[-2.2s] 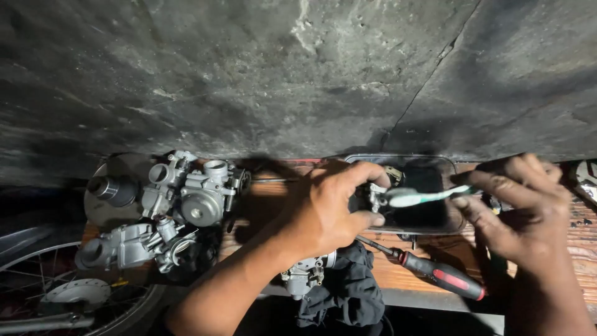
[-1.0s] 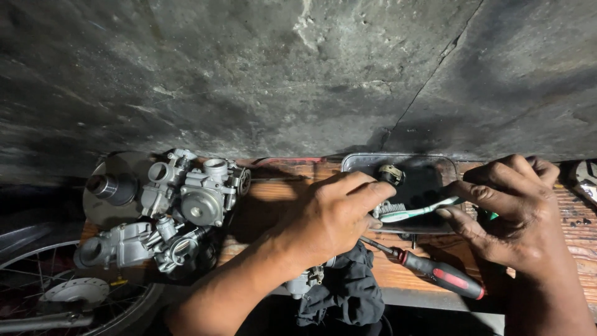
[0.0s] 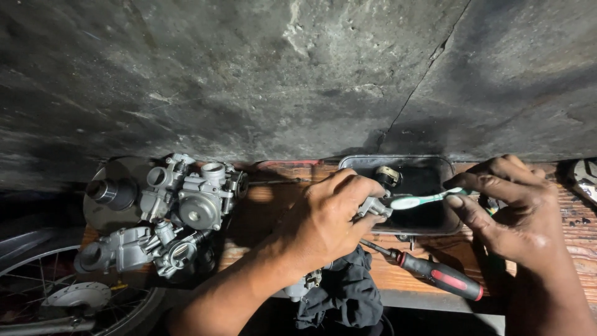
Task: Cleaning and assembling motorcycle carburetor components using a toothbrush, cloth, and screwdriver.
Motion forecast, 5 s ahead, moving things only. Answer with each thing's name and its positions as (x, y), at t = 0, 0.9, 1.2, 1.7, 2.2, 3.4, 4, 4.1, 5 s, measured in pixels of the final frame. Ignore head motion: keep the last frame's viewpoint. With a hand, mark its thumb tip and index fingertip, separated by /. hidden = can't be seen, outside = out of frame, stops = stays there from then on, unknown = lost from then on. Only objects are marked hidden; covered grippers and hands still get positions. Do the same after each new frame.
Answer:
green and white toothbrush: (446, 195) (436, 195) (442, 199) (442, 196) (442, 200) (439, 190) (442, 193) (443, 190) (432, 194)
small metal carburetor cover: (375, 208) (371, 206) (371, 207) (370, 206) (367, 203) stops
left hand: (378, 211)/(378, 195) (378, 212)/(377, 194) (374, 212)/(376, 194) (375, 209)/(376, 194) (381, 217)/(378, 195) (372, 216)/(377, 187) (363, 212)/(379, 189) (359, 208)/(376, 186) (357, 207)/(382, 183)
right hand: (451, 199)/(454, 184) (442, 203)/(445, 189) (449, 207)/(451, 190) (447, 206)/(449, 195) (445, 204)/(449, 193) (445, 203)/(453, 178) (450, 197)/(450, 189) (449, 195)/(453, 184) (434, 205)/(436, 171)

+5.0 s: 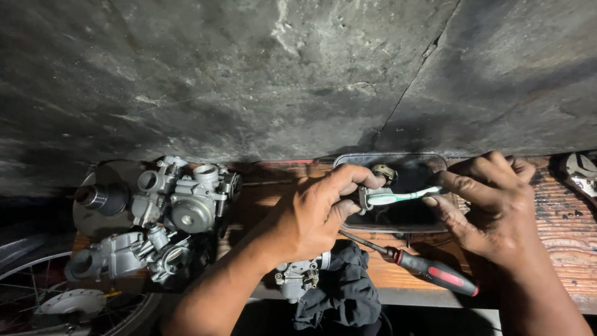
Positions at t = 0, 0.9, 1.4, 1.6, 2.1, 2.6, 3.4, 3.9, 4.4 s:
green and white toothbrush: (427, 192) (434, 185) (427, 193) (432, 181) (420, 187) stops
small metal carburetor cover: (365, 199) (358, 188) (359, 187) (354, 181) (345, 240) (278, 250) (327, 307) outside (331, 292)
dark grey cloth: (341, 291) (341, 291) (341, 291) (341, 291) (341, 291) (341, 291) (321, 275) (356, 290) (344, 309)
left hand: (353, 207)/(378, 183) (353, 195)/(363, 171) (351, 191)/(364, 170) (352, 189)/(357, 161) (340, 245)/(348, 235) (276, 262)/(270, 238) (321, 316)/(326, 314) outside (322, 308)/(328, 280)
right hand: (430, 202)/(431, 169) (439, 194)/(444, 177) (429, 204)/(430, 184) (437, 195)/(440, 172) (433, 199)/(433, 173) (309, 296)/(322, 236) (354, 302)/(357, 275) (387, 276)/(389, 286) (362, 304)/(361, 286)

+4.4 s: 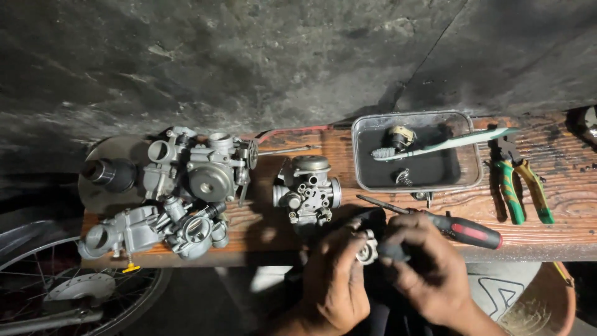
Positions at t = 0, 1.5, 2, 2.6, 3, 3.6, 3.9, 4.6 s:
small metal carburetor cover: (366, 248) (369, 248) (368, 242) (386, 242) (393, 238) (404, 242) (409, 257) (402, 262)
dark grey cloth: (384, 261) (368, 235) (372, 232) (380, 223) (368, 233) (371, 230) (386, 235) (385, 234)
left hand: (358, 264)/(361, 237) (360, 252)/(369, 233) (356, 252)/(366, 229) (369, 245)/(381, 233) (356, 268)/(357, 252) (372, 263)/(377, 254) (397, 264)/(374, 218) (387, 256)/(386, 231)
right hand: (393, 261)/(390, 244) (391, 269)/(387, 249) (388, 261)/(379, 243) (381, 255)/(397, 234) (398, 246)/(407, 231) (413, 253)/(421, 236) (422, 264)/(422, 247) (421, 263)/(410, 248)

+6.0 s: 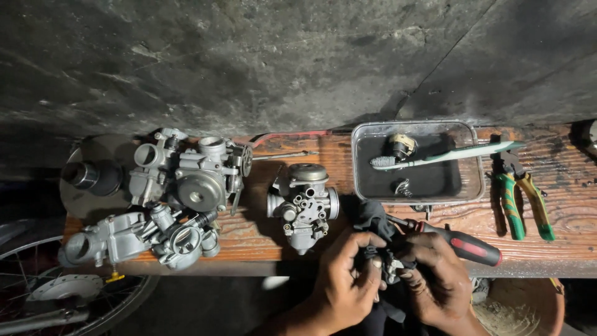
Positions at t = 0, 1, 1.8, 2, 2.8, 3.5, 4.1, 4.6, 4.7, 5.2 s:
small metal carburetor cover: (392, 268) (394, 268) (407, 261) (407, 261) (378, 263) (371, 253) (368, 257) (369, 257) (371, 260) (371, 264)
dark grey cloth: (381, 243) (382, 244) (381, 255) (380, 256) (393, 257) (378, 243) (385, 247) (384, 243) (384, 243) (388, 249)
left hand: (373, 258)/(381, 247) (376, 256)/(384, 246) (362, 275)/(366, 239) (354, 290)/(346, 239) (395, 279)/(372, 243) (366, 262)/(365, 245) (390, 269)/(363, 246) (386, 269)/(376, 238) (384, 268)/(377, 237) (368, 257)/(374, 244)
right hand: (409, 272)/(404, 257) (410, 274)/(407, 259) (422, 266)/(418, 253) (423, 265)/(418, 250) (420, 261)/(417, 244) (389, 266)/(386, 255) (420, 263)/(412, 247) (401, 267)/(404, 257) (399, 266)/(412, 256) (389, 265)/(394, 241)

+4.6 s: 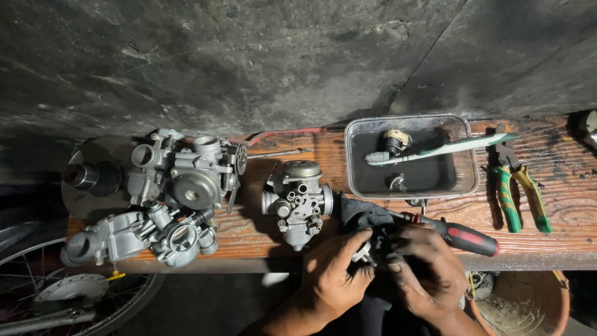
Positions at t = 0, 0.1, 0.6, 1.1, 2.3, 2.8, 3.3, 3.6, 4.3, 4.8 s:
small metal carburetor cover: (362, 252) (363, 254) (364, 259) (367, 261) (368, 253) (373, 252) (361, 258) (362, 256) (365, 256) (379, 286)
dark grey cloth: (378, 238) (377, 238) (381, 243) (384, 249) (382, 253) (380, 260) (381, 262) (385, 264) (397, 271) (404, 271)
left hand: (378, 264)/(369, 233) (376, 262)/(370, 232) (361, 252)/(366, 239) (358, 258)/(367, 243) (364, 257)/(369, 235) (368, 254)/(375, 233) (356, 263)/(359, 242) (358, 265)/(359, 237) (371, 269)/(359, 241) (385, 295)/(374, 271)
right hand: (395, 261)/(398, 252) (393, 261)/(406, 251) (382, 260)/(387, 236) (388, 257)/(385, 249) (383, 247)/(383, 247) (387, 243)/(387, 247) (385, 247)/(390, 248) (398, 250)/(401, 246) (436, 277)/(440, 262) (414, 292)/(431, 259)

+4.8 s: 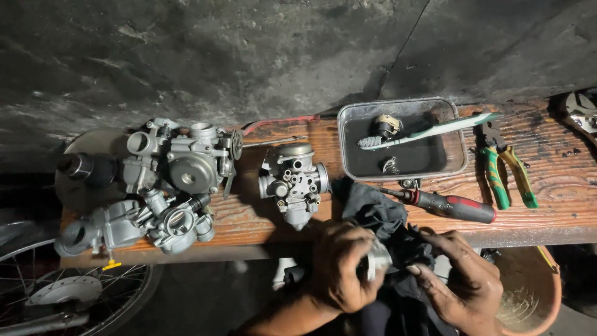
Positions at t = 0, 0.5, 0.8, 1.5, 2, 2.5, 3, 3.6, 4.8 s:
small metal carburetor cover: (375, 259) (353, 247) (327, 220) (378, 240) (394, 233) (387, 230) (386, 223) (385, 235) (383, 225)
dark grey cloth: (399, 247) (399, 266) (395, 261) (402, 252) (398, 247) (394, 247) (395, 243) (395, 240) (394, 236)
left hand: (381, 267)/(370, 244) (362, 250)/(351, 230) (336, 221)/(305, 204) (381, 253)/(373, 217) (389, 252)/(384, 214) (392, 252)/(386, 220) (380, 243)/(378, 206) (391, 250)/(387, 218) (384, 248)/(376, 211)
right hand: (410, 267)/(425, 234) (430, 274)/(437, 233) (439, 275)/(443, 260) (481, 257)/(417, 225) (416, 234)/(405, 215) (405, 233)/(402, 224) (404, 216)/(396, 208) (400, 231)/(400, 225) (407, 211)/(402, 207)

